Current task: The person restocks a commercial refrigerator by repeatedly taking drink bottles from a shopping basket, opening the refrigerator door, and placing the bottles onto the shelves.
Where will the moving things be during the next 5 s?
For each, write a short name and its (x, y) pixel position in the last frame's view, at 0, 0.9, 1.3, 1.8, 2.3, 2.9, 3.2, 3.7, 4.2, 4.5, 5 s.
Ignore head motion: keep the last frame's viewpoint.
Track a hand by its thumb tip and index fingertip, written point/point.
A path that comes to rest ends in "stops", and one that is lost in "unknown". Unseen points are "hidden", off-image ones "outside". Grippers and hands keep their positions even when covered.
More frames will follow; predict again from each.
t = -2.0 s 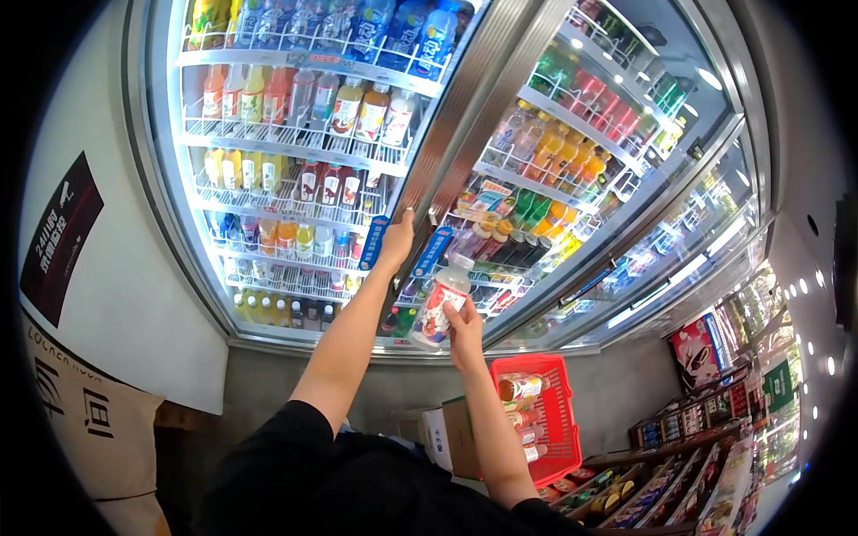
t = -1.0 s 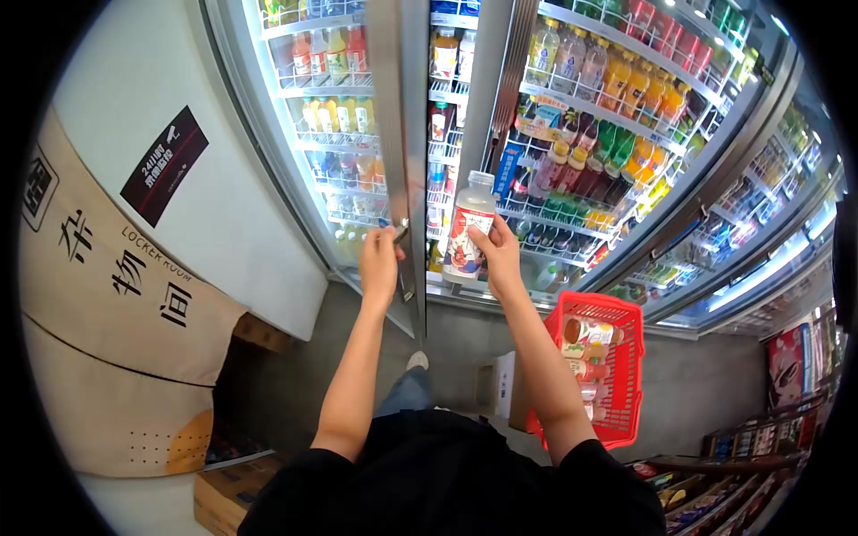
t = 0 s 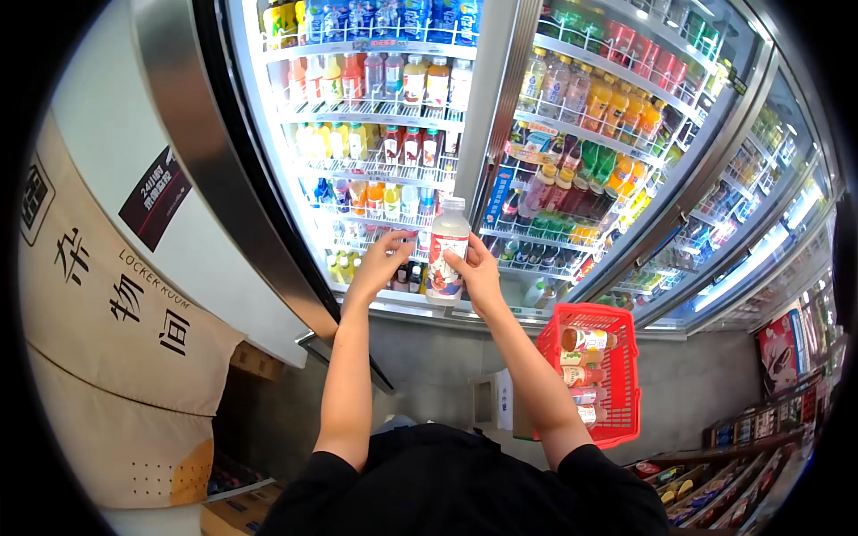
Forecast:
white drink bottle with red label: (448, 253) (365, 235) (365, 184) (389, 132) (422, 112) (442, 70) (452, 71) (455, 84) stops
left hand: (410, 245)/(404, 234) (361, 248)/(366, 225) (360, 193)/(365, 179) (384, 142)/(385, 132) (420, 124)/(414, 107) (438, 83)/(436, 60) (446, 77)/(446, 62) (451, 93)/(447, 87) (442, 102)/(443, 88) (424, 108)/(429, 96) (432, 118)/(437, 109)
right hand: (447, 254)/(460, 230) (365, 241)/(386, 216) (371, 196)/(386, 174) (397, 154)/(408, 128) (432, 131)/(437, 110) (450, 93)/(461, 69) (454, 92)/(470, 72) (458, 103)/(475, 86) (447, 112)/(471, 98) (432, 119)/(448, 105) (455, 135)/(454, 128)

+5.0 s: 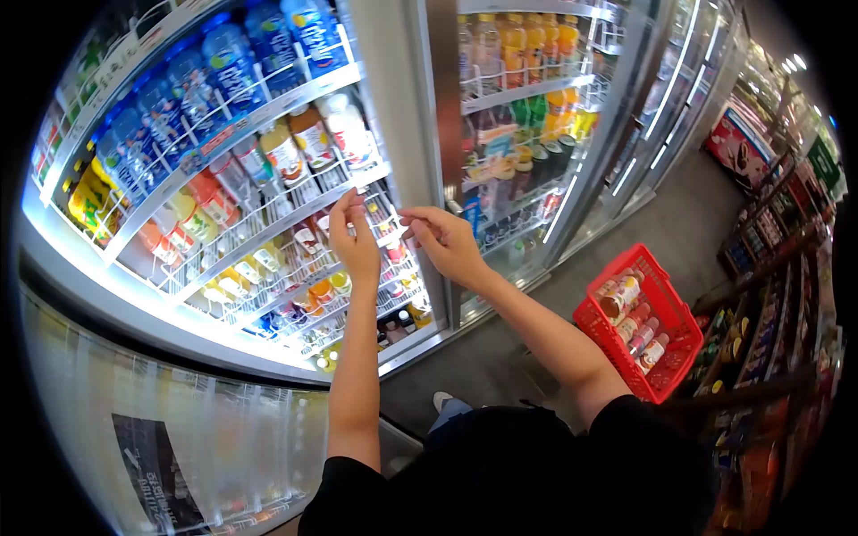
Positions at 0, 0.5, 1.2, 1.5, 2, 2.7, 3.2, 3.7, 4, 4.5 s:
glass refrigerator door: (181, 435) (181, 435) (181, 435) (181, 435) (181, 435) (181, 435) (181, 435) (181, 435) (181, 435) (270, 239)
amber tea bottle with yellow label: (621, 295) (621, 295) (621, 295) (624, 289) (615, 299) (643, 289) (610, 310) (558, 314) (525, 282) (476, 256)
left hand: (356, 209)/(353, 192) (595, 275)/(596, 267) (625, 308)/(626, 295) (632, 295)/(629, 280) (635, 297)/(622, 285) (658, 293)/(652, 285) (633, 331)/(621, 312) (574, 336)/(558, 318) (498, 281)/(474, 268) (432, 214)/(445, 229)
right hand: (415, 224)/(404, 212) (640, 273)/(632, 264) (648, 319)/(644, 312) (642, 302)/(640, 298) (630, 301)/(629, 302) (665, 294)/(663, 286) (639, 325)/(629, 310) (585, 332)/(576, 318) (548, 301)/(538, 286) (485, 276)/(480, 257)

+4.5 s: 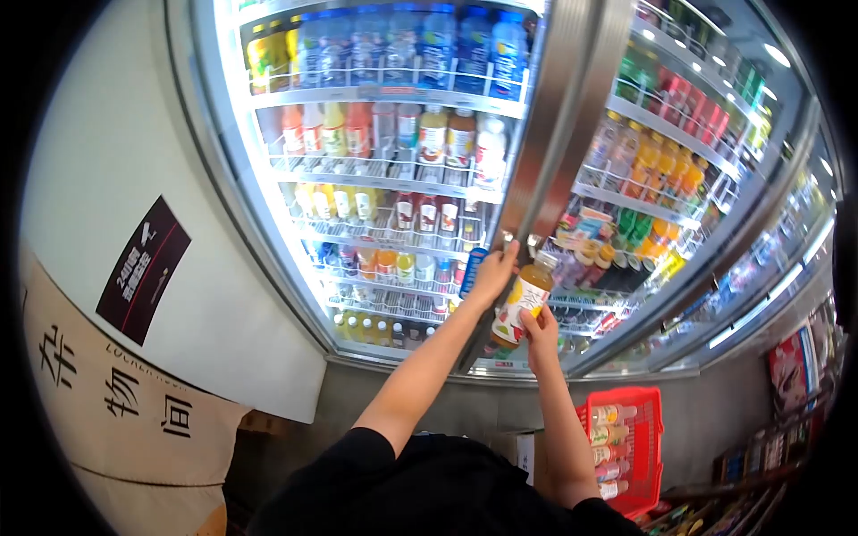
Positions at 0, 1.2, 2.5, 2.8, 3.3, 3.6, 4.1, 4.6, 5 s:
glass refrigerator door: (382, 188) (389, 246) (173, 252) stops
amber tea bottle with yellow label: (523, 303) (545, 340) (486, 352) (433, 335) (361, 346) (380, 315) (431, 221) (460, 161) (457, 131)
left hand: (513, 243)/(514, 265) (502, 305)/(508, 324) (446, 337)/(462, 344) (409, 351)/(413, 336) (345, 361)/(351, 344) (361, 321)/(365, 305) (421, 225)/(417, 202) (447, 173)/(446, 160) (447, 144)/(447, 127)
right hand: (521, 312)/(526, 299) (546, 347)/(542, 335) (481, 370)/(485, 341) (433, 361)/(435, 332) (365, 371)/(378, 330) (381, 334)/(399, 296) (438, 237)/(455, 206) (466, 183)/(479, 155) (466, 150)/(476, 122)

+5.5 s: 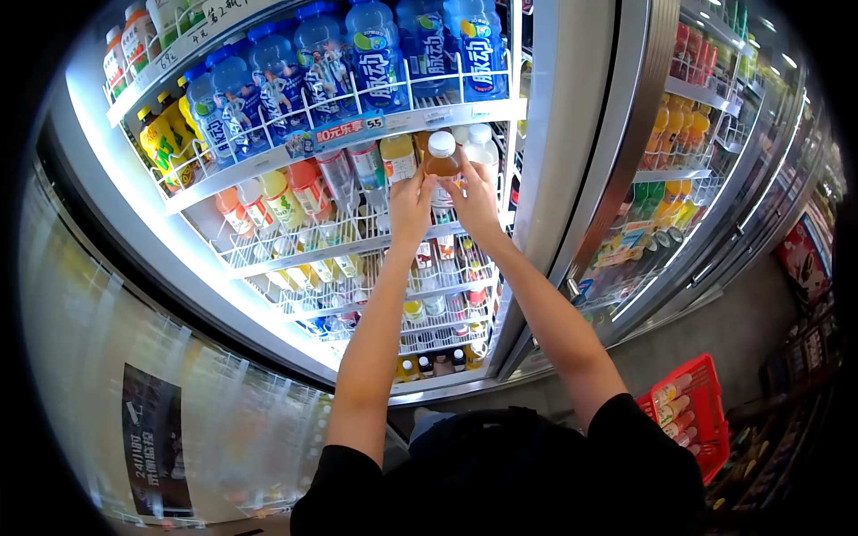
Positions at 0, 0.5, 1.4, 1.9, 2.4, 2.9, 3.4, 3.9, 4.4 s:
amber tea bottle with yellow label: (441, 161) (443, 165) (455, 189) stops
left hand: (434, 177)/(429, 165) (432, 186)/(429, 176) (468, 319)/(463, 303) (509, 381)/(509, 364) (587, 443)/(592, 429) (672, 429)/(674, 419) (711, 440)/(713, 435) (686, 459)/(687, 454) (685, 459)/(684, 460)
right hand: (447, 181)/(464, 150) (456, 195)/(465, 159) (498, 332)/(490, 307) (562, 385)/(557, 369) (634, 437)/(634, 424) (704, 429)/(705, 418) (726, 448)/(730, 440) (696, 460)/(693, 460) (675, 458)/(669, 463)

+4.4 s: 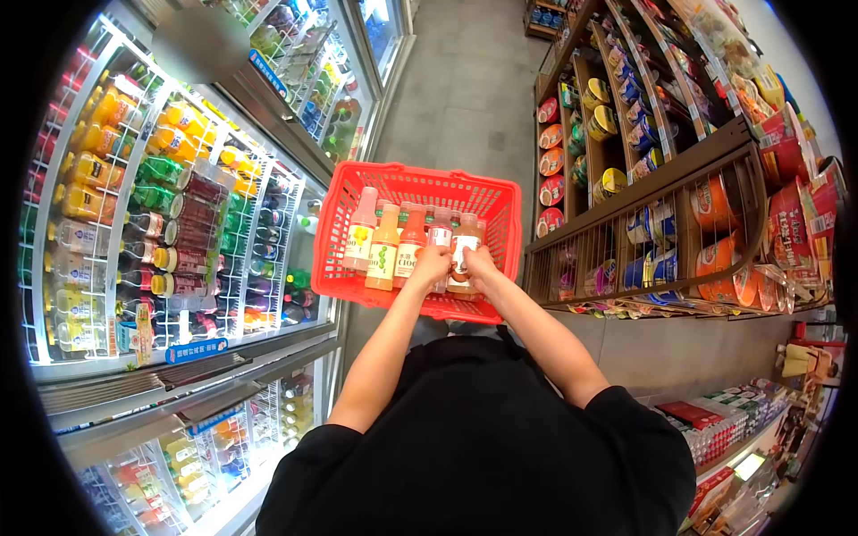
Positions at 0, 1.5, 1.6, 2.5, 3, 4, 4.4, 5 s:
glass refrigerator door: (188, 456) (188, 456) (188, 456) (159, 456) (168, 452) (237, 498) (251, 513) outside
pale yellow bottle with orange-brown label: (464, 253) (224, 342) (202, 365) (174, 412) (186, 428) (258, 469) (291, 515) outside
left hand: (453, 256)/(457, 252) (232, 360)/(224, 341) (211, 380)/(199, 365) (163, 406)/(180, 400) (168, 403)/(184, 417) (292, 526)/(311, 516) outside outside
right hand: (460, 246)/(469, 248) (234, 358)/(224, 325) (211, 381)/(198, 347) (185, 424)/(168, 391) (199, 437)/(177, 402) (276, 484)/(243, 450) (317, 531)/(273, 501) outside

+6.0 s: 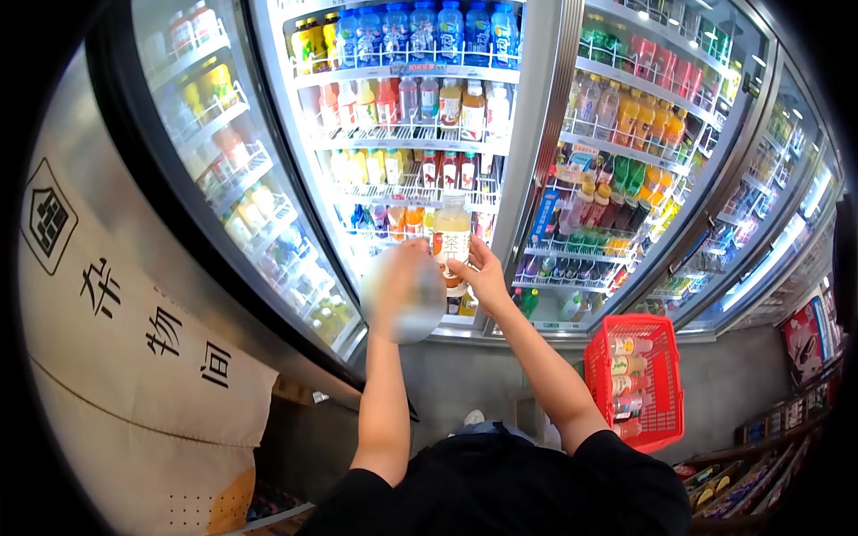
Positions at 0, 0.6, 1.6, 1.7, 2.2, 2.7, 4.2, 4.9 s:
pale yellow bottle with orange-brown label: (452, 245) (486, 189) (452, 104) (450, 99) (446, 96) (446, 100) (458, 109) (458, 109)
left hand: (419, 246)/(425, 244) (473, 201)/(468, 186) (446, 117)/(441, 103) (445, 112)/(440, 99) (442, 108)/(438, 94) (444, 116)/(438, 109) (519, 215)/(519, 208) (578, 309)/(583, 304)
right hand: (447, 264)/(464, 235) (485, 205)/(495, 183) (456, 118)/(463, 95) (456, 113)/(463, 91) (452, 109)/(459, 89) (451, 117)/(462, 94) (558, 234)/(556, 222) (588, 325)/(589, 314)

